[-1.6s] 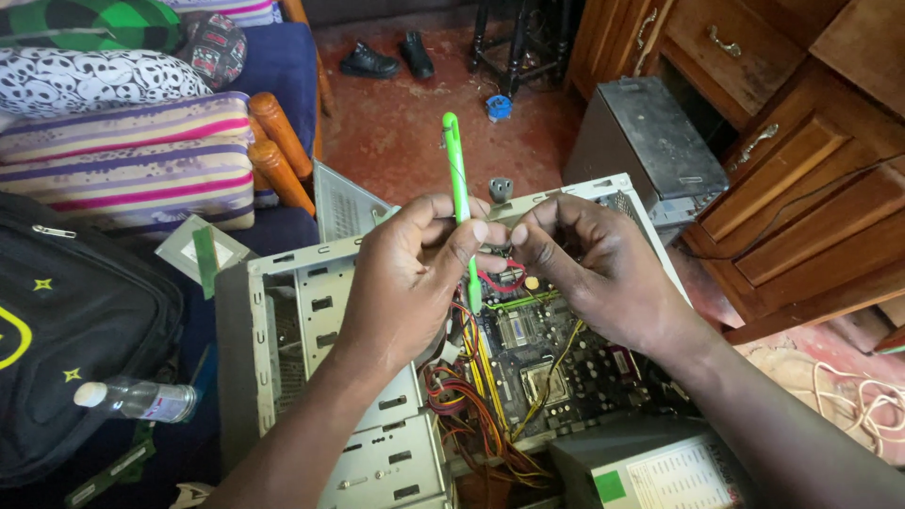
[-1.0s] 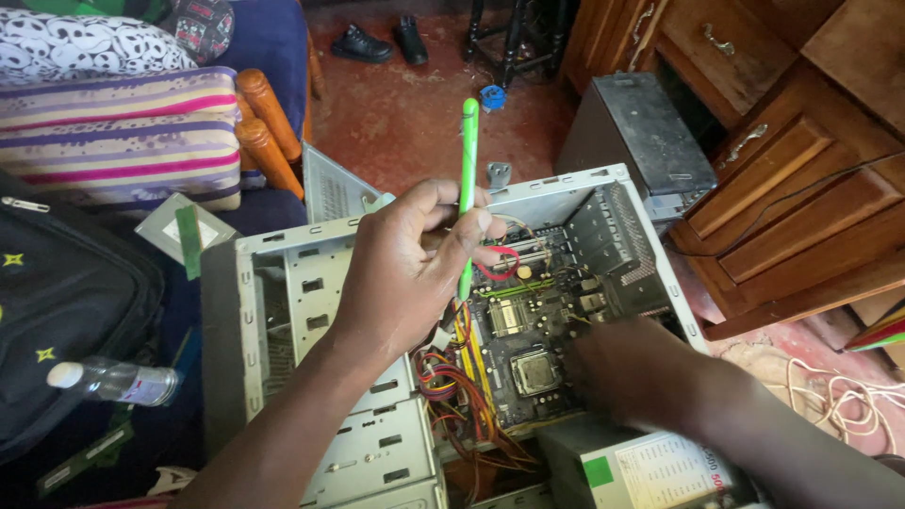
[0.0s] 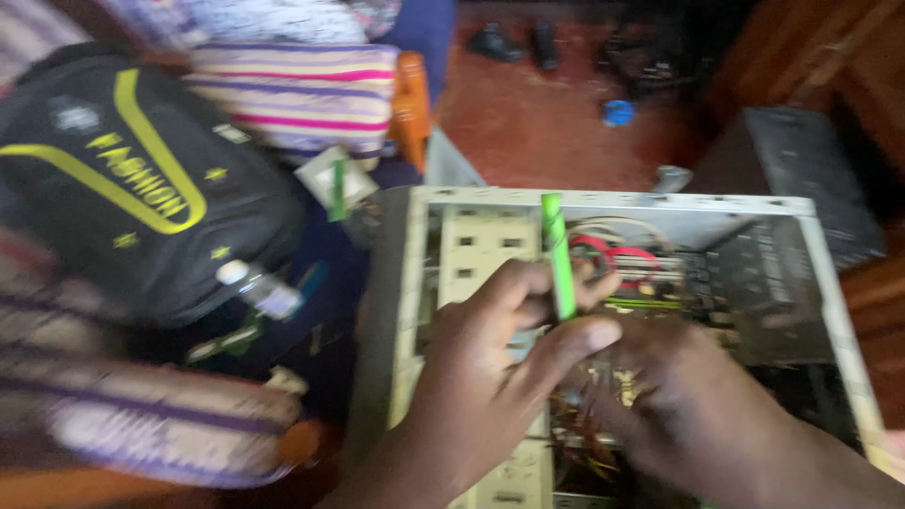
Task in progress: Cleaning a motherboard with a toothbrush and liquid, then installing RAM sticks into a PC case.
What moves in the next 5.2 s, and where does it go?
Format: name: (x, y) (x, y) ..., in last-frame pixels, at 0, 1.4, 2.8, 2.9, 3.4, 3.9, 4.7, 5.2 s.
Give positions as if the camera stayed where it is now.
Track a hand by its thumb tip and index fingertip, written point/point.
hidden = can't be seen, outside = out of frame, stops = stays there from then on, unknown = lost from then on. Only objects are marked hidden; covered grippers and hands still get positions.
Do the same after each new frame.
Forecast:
green toothbrush: (561, 269) (565, 162) (403, 217) (381, 256) (333, 311) (290, 362) stops
green RAM stick: (338, 188) (363, 209) hidden hidden (346, 204) stops
left hand: (607, 331)/(588, 293) (374, 194)/(358, 208) (314, 191)/(344, 161) (389, 235)/(356, 214) (305, 326)/(308, 328) (573, 433)/(595, 412) outside outside
right hand: (575, 377)/(551, 381) (553, 219)/(533, 226) (447, 247)/(438, 232) (432, 265)/(426, 251) (393, 319)/(384, 262) (604, 473)/(606, 428) outside outside

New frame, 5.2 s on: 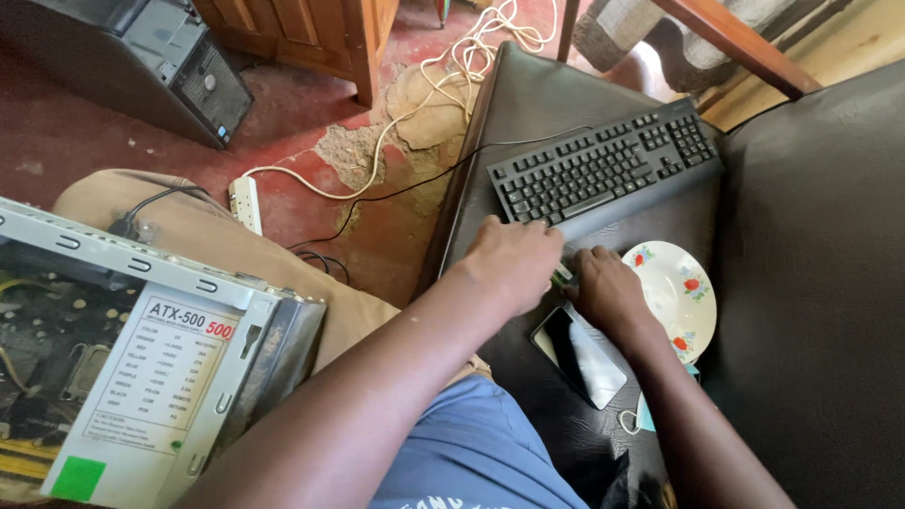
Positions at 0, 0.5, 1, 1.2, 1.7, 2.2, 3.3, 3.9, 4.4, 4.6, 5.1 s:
green RAM stick with white label: (566, 281) (560, 176) outside outside outside outside outside outside (4, 445) (15, 450) (16, 449)
plain green RAM stick: (556, 277) (532, 208) hidden hidden hidden outside outside outside outside outside outside
left hand: (548, 286)/(552, 241) (556, 212)/(526, 204) outside outside outside outside outside/(95, 494) outside/(106, 490) outside/(102, 486) outside/(138, 500) outside/(152, 480)
right hand: (565, 292)/(580, 270) (546, 193)/(555, 189) outside outside outside outside outside outside outside outside outside

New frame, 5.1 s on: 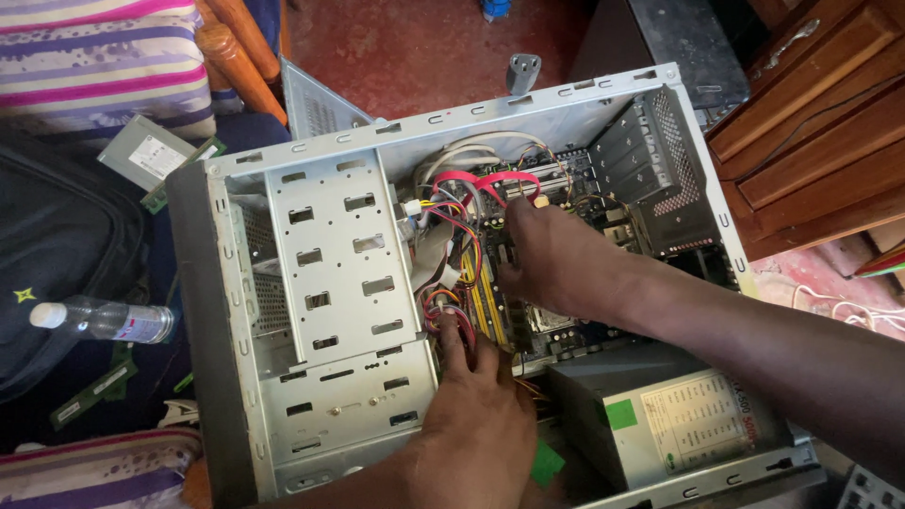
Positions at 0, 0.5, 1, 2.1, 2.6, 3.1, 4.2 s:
green RAM stick with white label: (509, 304) (505, 305) (502, 305) (495, 298) (492, 301) (490, 310) (489, 310)
plain green RAM stick: (543, 461) (545, 469) (547, 467) (554, 471) (558, 471) (555, 472) (550, 470)
left hand: (523, 422)/(512, 390) (530, 424)/(524, 394) (527, 418)/(523, 389) (532, 422)/(523, 400) (535, 431)/(525, 406) (529, 442)/(522, 415) (524, 429)/(521, 407)
right hand: (505, 272)/(515, 238) (499, 261)/(509, 230) (492, 272)/(499, 239) (494, 245)/(488, 251) (492, 248)/(482, 263) (475, 267)/(464, 236) (492, 311)/(467, 251)

